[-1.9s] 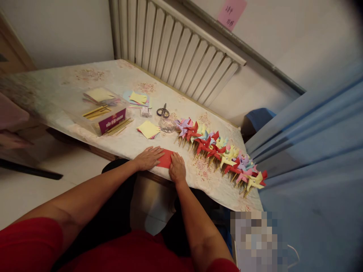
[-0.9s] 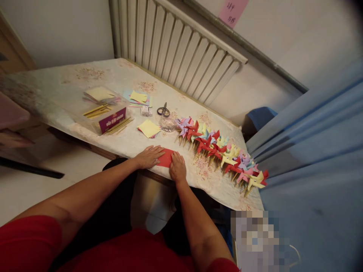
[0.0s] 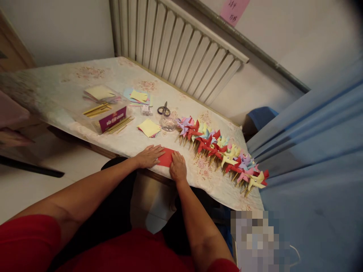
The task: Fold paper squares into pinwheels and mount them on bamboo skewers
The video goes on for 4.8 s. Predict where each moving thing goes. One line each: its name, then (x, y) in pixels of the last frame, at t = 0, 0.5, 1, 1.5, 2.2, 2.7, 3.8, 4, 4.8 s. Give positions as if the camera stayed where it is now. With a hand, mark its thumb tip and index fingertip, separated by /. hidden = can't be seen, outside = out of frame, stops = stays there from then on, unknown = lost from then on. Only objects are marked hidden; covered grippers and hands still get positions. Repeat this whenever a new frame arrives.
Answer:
red paper square: (166, 156) (166, 156) (166, 156) (166, 156) (166, 156) (167, 155) (169, 141) (170, 140) (170, 136)
left hand: (159, 161)/(165, 153) (159, 162)/(165, 153) (159, 165)/(167, 152) (162, 158)/(167, 148) (164, 143)/(165, 144) (162, 142)/(163, 145) (168, 140)/(171, 141) (169, 141)/(172, 140) (169, 138)/(171, 136)
right hand: (173, 162)/(171, 153) (173, 163)/(172, 154) (174, 163)/(172, 154) (175, 162)/(173, 153) (164, 166)/(165, 160) (165, 164)/(163, 160) (171, 149)/(167, 147) (172, 148)/(170, 146) (175, 149)/(174, 144)

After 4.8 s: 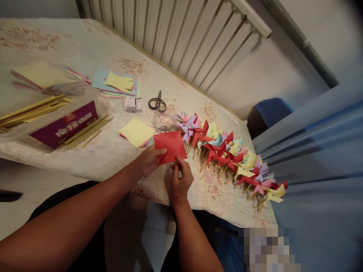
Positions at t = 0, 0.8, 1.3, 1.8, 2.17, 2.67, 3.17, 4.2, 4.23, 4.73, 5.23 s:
red paper square: (170, 147) (171, 151) (173, 153) (174, 154) (174, 155) (173, 155) (171, 153) (176, 162) (176, 161) (180, 158) (179, 157)
left hand: (169, 150)/(171, 145) (172, 152)/(172, 153) (175, 155)/(174, 157) (176, 158)/(174, 157) (176, 160)/(174, 158) (177, 159)/(173, 158) (173, 157)/(172, 151) unknown
right hand: (178, 166)/(175, 158) (173, 163)/(172, 160) (177, 160)/(175, 164) (178, 160)/(176, 165) (177, 160)/(176, 165) (177, 161)/(176, 165) (191, 158)/(192, 158) (175, 162)/(176, 160) (176, 161)/(177, 160) (182, 158)/(184, 155) (180, 158)/(181, 155)

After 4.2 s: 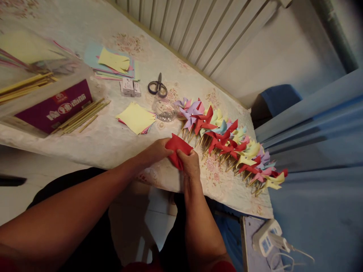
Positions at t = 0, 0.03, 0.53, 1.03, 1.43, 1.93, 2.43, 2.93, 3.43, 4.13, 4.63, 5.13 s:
red paper square: (178, 150) (178, 149) (182, 146) (180, 145) (178, 144) (171, 137) (173, 138) (176, 141) stops
right hand: (177, 149)/(178, 148) (177, 149)/(178, 148) (184, 145)/(185, 142) (181, 146)/(183, 142) (182, 145)/(182, 145) (183, 151)/(182, 147) (176, 148)/(174, 149) (178, 147)/(177, 151) stops

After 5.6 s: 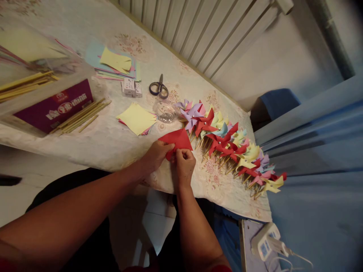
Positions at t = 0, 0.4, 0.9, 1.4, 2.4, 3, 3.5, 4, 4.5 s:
red paper square: (176, 144) (177, 144) (177, 144) (177, 144) (180, 151) (180, 152) (180, 152) (180, 155) (188, 149)
left hand: (176, 146)/(170, 152) (177, 146)/(171, 152) (177, 147)/(171, 151) (177, 147)/(172, 152) (176, 153)/(172, 153) (178, 157)/(175, 156) (177, 158)/(178, 156) (175, 160)/(175, 159) (181, 149)/(181, 149)
right hand: (178, 149)/(176, 154) (179, 149)/(178, 154) (178, 149)/(177, 154) (178, 149)/(177, 154) (181, 153)/(180, 151) (178, 154)/(178, 151) (177, 154)/(177, 151) (176, 154)/(177, 151) (189, 148)/(189, 144)

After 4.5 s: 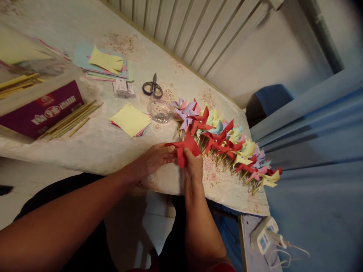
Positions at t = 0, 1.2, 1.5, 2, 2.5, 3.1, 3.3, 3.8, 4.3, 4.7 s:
red paper square: (184, 149) (175, 147) (168, 138) (171, 140) (174, 143) stops
left hand: (177, 149)/(177, 149) (174, 147)/(174, 146) (167, 137)/(166, 139) (169, 141)/(165, 145) (173, 145)/(171, 148) (173, 147)/(171, 149) (173, 147)/(172, 148) (174, 148)/(174, 148) (175, 148)/(175, 148) (173, 146)/(175, 145)
right hand: (185, 147)/(185, 144) (189, 147)/(185, 149) (184, 154)/(185, 151) (171, 153)/(169, 151) (174, 149)/(173, 153) (175, 148)/(174, 155) (175, 148)/(175, 155) (176, 148)/(175, 156) (176, 148)/(175, 156) (193, 147)/(193, 147)

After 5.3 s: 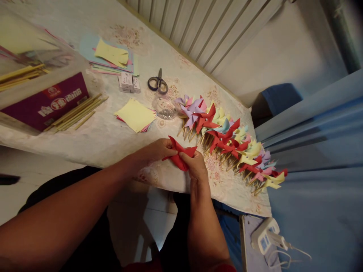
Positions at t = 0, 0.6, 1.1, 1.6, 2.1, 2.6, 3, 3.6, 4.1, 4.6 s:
red paper square: (180, 153) (186, 148) (184, 147) (182, 146) (181, 145) (172, 137) (172, 138) (175, 140) stops
left hand: (178, 156)/(182, 153) (181, 144)/(179, 147) (185, 150)/(183, 150) (184, 148)/(180, 151) (181, 147)/(178, 149) (172, 137)/(169, 139) (172, 138)/(168, 140) (177, 143)/(171, 146) stops
right hand: (179, 152)/(180, 153) (185, 147)/(184, 146) (184, 146)/(183, 150) (181, 146)/(181, 149) (183, 146)/(181, 148) (186, 153)/(185, 149) (177, 154)/(172, 147) (178, 147)/(176, 151) stops

